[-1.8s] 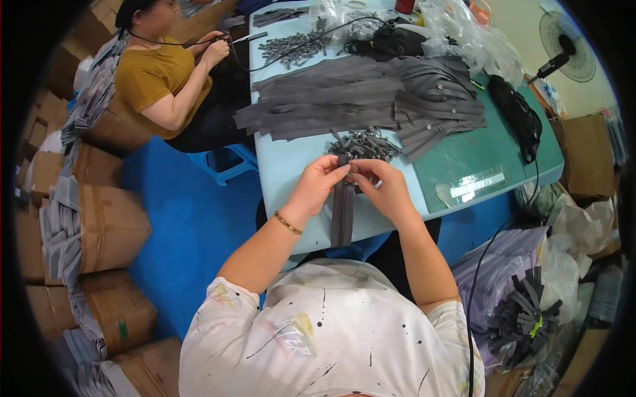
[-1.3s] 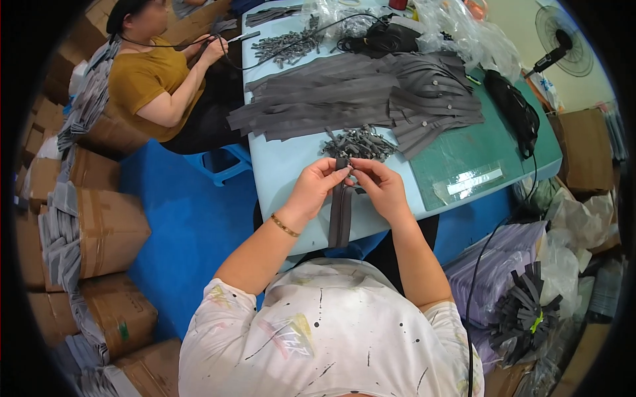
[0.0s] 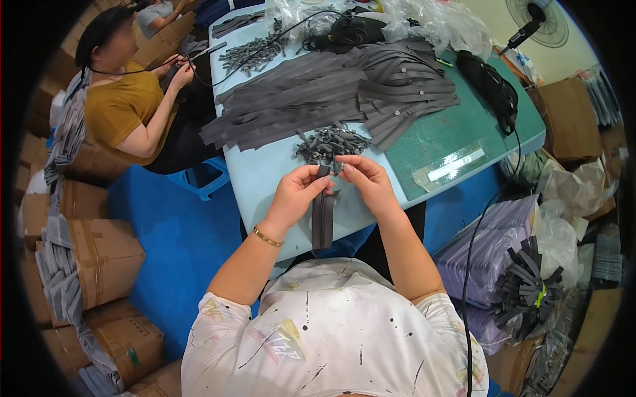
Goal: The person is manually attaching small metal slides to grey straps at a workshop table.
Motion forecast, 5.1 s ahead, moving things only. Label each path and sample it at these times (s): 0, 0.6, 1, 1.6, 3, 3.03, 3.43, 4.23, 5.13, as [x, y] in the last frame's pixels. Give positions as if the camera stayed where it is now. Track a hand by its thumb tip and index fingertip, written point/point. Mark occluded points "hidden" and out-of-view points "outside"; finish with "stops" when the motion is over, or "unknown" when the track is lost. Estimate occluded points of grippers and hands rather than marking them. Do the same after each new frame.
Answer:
metal slider with grey pull tab: [338, 167] [333, 172] [332, 172] [329, 169] [316, 163] [316, 163] [321, 170] stops
left hand: [326, 178]/[330, 173] [328, 181]/[333, 180] [328, 181]/[333, 179] [326, 179]/[330, 174] [310, 171]/[313, 155] [311, 172]/[314, 156] [318, 178]/[323, 164] [316, 174]/[317, 170] [319, 177]/[320, 173]
right hand: [346, 169]/[340, 159] [340, 170]/[333, 164] [340, 172]/[332, 165] [336, 174]/[329, 163] [324, 172]/[323, 168] [325, 173]/[324, 169] [330, 177]/[330, 178] [328, 176]/[320, 163] [330, 178]/[324, 165]

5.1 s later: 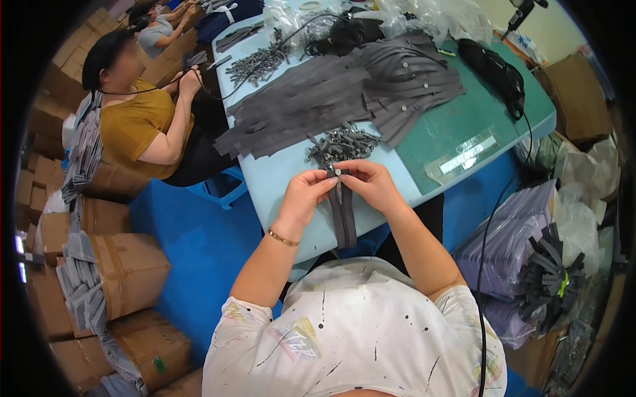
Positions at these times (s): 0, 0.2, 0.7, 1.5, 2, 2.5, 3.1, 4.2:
grey zipper strap: [343, 209] [342, 208] [343, 206] [340, 213] [338, 219] stops
metal slider with grey pull tab: [338, 173] [338, 173] [339, 170] [339, 174] [343, 180] [343, 178] [345, 181] [346, 185]
left hand: [332, 179]/[333, 175] [332, 180]/[333, 176] [335, 176]/[336, 174] [342, 183]/[349, 186] [346, 189]/[351, 192] [344, 188]/[351, 190] [344, 191]/[349, 197] [344, 196]/[347, 198]
right hand: [343, 178]/[335, 166] [343, 180]/[336, 166] [344, 177]/[337, 163] [346, 175]/[343, 170] [350, 186]/[350, 180] [352, 182]/[352, 177] [350, 188]/[354, 183] [352, 189]/[353, 185]

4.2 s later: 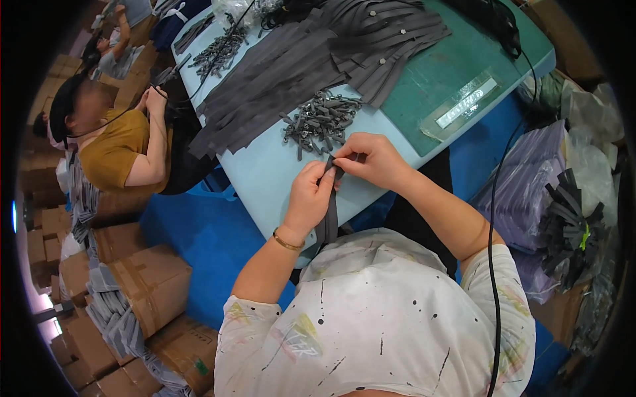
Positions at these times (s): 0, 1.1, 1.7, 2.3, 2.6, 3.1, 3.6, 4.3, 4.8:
left hand: [333, 173]/[337, 173] [331, 170]/[338, 168] [332, 171]/[339, 169] [331, 172]/[341, 171] [328, 170]/[339, 171] [337, 173]/[342, 170] [335, 175]/[337, 170] [330, 168]/[340, 165] [332, 170]/[334, 160]
right hand: [340, 164]/[341, 159] [339, 167]/[336, 159] [341, 169]/[340, 160] [338, 153]/[336, 153] [339, 154]/[337, 154] [347, 175]/[343, 164] [346, 174]/[344, 165] [346, 144]/[337, 145] [347, 175]/[340, 162]

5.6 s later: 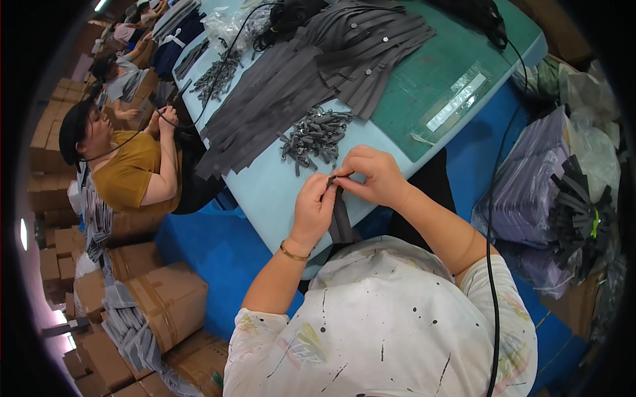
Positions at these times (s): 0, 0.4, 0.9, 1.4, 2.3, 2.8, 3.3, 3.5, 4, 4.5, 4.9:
grey zipper strap: [340, 211] [340, 208] [326, 210] [327, 211] [327, 207] [313, 204] [299, 209] [302, 212] [307, 203] stops
metal slider with grey pull tab: [333, 179] [333, 172] [343, 149] [333, 169] [322, 166] [295, 160] [299, 145] [311, 152] [319, 158] stops
left hand: [336, 189]/[339, 180] [337, 183]/[341, 180] [329, 179]/[334, 170] [328, 179]/[331, 173] [321, 174]/[311, 155] [278, 163]/[274, 147] [291, 148]/[291, 135] [301, 150]/[303, 139] [310, 154]/[315, 146] [311, 157]/[319, 150] [315, 161]/[320, 153]
right hand: [341, 182]/[343, 174] [340, 174]/[340, 169] [348, 145]/[343, 146] [340, 167]/[336, 163] [334, 163]/[337, 150] [307, 162]/[306, 144] [307, 149]/[305, 142] [319, 155]/[316, 146] [327, 161]/[325, 155] [325, 163]/[332, 158] [325, 162]/[334, 156]

